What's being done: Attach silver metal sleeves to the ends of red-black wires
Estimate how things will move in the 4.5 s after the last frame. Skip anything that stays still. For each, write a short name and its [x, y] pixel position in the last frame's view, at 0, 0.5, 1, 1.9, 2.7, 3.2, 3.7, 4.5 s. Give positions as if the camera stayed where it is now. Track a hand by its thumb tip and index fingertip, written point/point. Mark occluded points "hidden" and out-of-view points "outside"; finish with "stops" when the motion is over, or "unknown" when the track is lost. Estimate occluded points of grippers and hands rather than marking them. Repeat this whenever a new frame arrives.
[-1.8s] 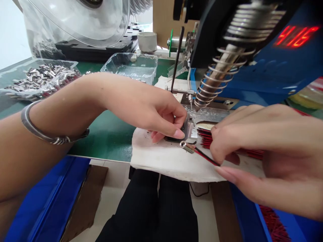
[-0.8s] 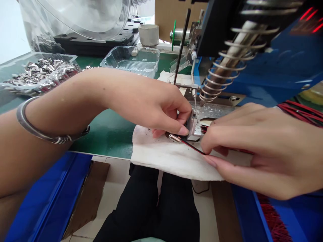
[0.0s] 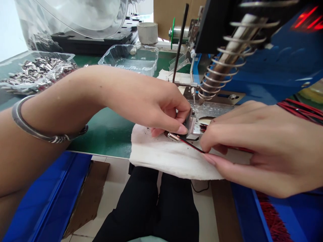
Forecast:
red-black wire with silver sleeve: [192, 145] [191, 146] [191, 146] [193, 147] [202, 162] [208, 171] [196, 163] [214, 149]
left hand: [186, 132]/[166, 134] [185, 129]/[167, 134] [184, 129]/[167, 134] [183, 128]/[165, 133] [187, 131]/[166, 132] [186, 130]/[166, 133] [186, 131]/[164, 132] [191, 167]/[163, 158]

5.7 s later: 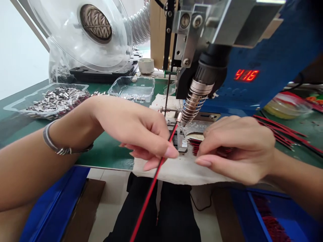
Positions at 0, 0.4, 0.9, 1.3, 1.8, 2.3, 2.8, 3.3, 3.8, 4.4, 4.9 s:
red-black wire with silver sleeve: [161, 163] [202, 141] [207, 142] [202, 131] [195, 132] [187, 132] [189, 133] stops
left hand: [178, 172]/[135, 167] [212, 171]/[168, 169] [171, 147]/[143, 145] [170, 143]/[148, 144] [178, 140]/[151, 144] [179, 142]/[152, 144] [178, 142]/[153, 144] [175, 145]/[151, 144] [174, 146]/[151, 143] [174, 147]/[151, 144] [174, 143]/[150, 144]
right hand: [193, 162]/[205, 164] [194, 173]/[205, 176] [215, 143]/[218, 157] [208, 131]/[209, 144] [201, 137]/[196, 138] [191, 133]/[190, 137] [193, 134]/[193, 139] [193, 132]/[194, 139] [193, 133]/[194, 138] [194, 133]/[193, 137] [196, 133]/[194, 137]

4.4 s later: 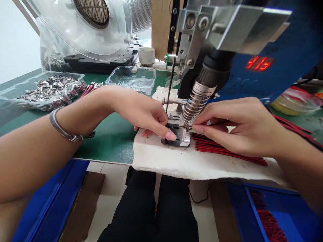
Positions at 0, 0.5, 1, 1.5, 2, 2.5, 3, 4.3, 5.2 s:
red-black wire with silver sleeve: [192, 128] [192, 128] [190, 128] [191, 128] [190, 128] [191, 128] [191, 129] [199, 126] [241, 142]
left hand: [175, 141]/[151, 137] [175, 137]/[150, 137] [176, 139]/[149, 135] [176, 139]/[150, 135] [177, 139]/[149, 134] [176, 140]/[150, 134] [176, 138]/[149, 133] [148, 132]/[131, 149] [145, 129]/[131, 152]
right hand: [198, 126]/[197, 131] [200, 127]/[197, 131] [202, 129]/[197, 133] [201, 129]/[197, 134] [201, 129]/[197, 134] [202, 128]/[198, 135] [201, 129]/[199, 134] [204, 128]/[203, 132] [244, 144]/[234, 144]

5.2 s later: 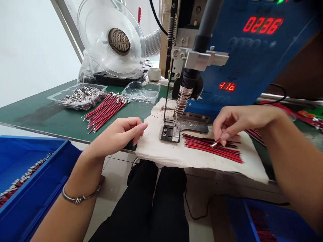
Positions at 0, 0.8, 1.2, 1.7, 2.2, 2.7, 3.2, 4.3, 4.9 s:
red-black wire with silver sleeve: [218, 141] [254, 139] [256, 139] [258, 136] [261, 138] [258, 137] [254, 136] [249, 120] [220, 123]
left hand: [147, 125]/[136, 141] [150, 129]/[136, 142] [149, 130]/[137, 143] [148, 128]/[134, 141] [143, 125]/[129, 142] [144, 123]/[131, 139] [145, 123]/[134, 138] stops
right hand: [219, 142]/[215, 144] [257, 144]/[253, 142] [255, 141]/[252, 140] [256, 137]/[257, 135] [254, 143]/[258, 139] [253, 143]/[254, 142] [252, 143]/[251, 141] [246, 123]/[239, 122] [217, 119]/[213, 119]

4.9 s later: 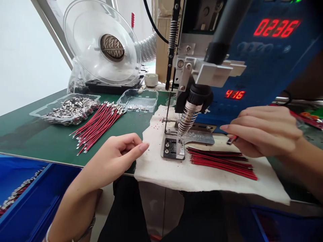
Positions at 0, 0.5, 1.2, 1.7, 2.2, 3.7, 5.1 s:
red-black wire with silver sleeve: [234, 138] [221, 129] [219, 125] [220, 126] [188, 208] hidden hidden
left hand: [148, 144]/[135, 158] [143, 141]/[134, 158] [125, 172]/[129, 178] [114, 161]/[118, 166] [201, 215]/[209, 201] [93, 114]/[85, 127] [84, 129]/[77, 126]
right hand: [229, 134]/[224, 134] [227, 128]/[223, 132] [224, 126]/[220, 130] [224, 130]/[223, 135] [198, 214]/[194, 236] [181, 183]/[176, 190] unknown

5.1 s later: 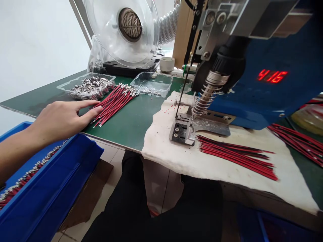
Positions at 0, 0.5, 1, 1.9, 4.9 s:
bunch of red-black wires with silver sleeves: [112, 104] [113, 103] [111, 102] [110, 97] [107, 100]
left hand: [99, 106]/[93, 104] [100, 106]/[97, 103] [102, 101]/[101, 100] [119, 101]/[102, 108] [88, 141]/[88, 128]

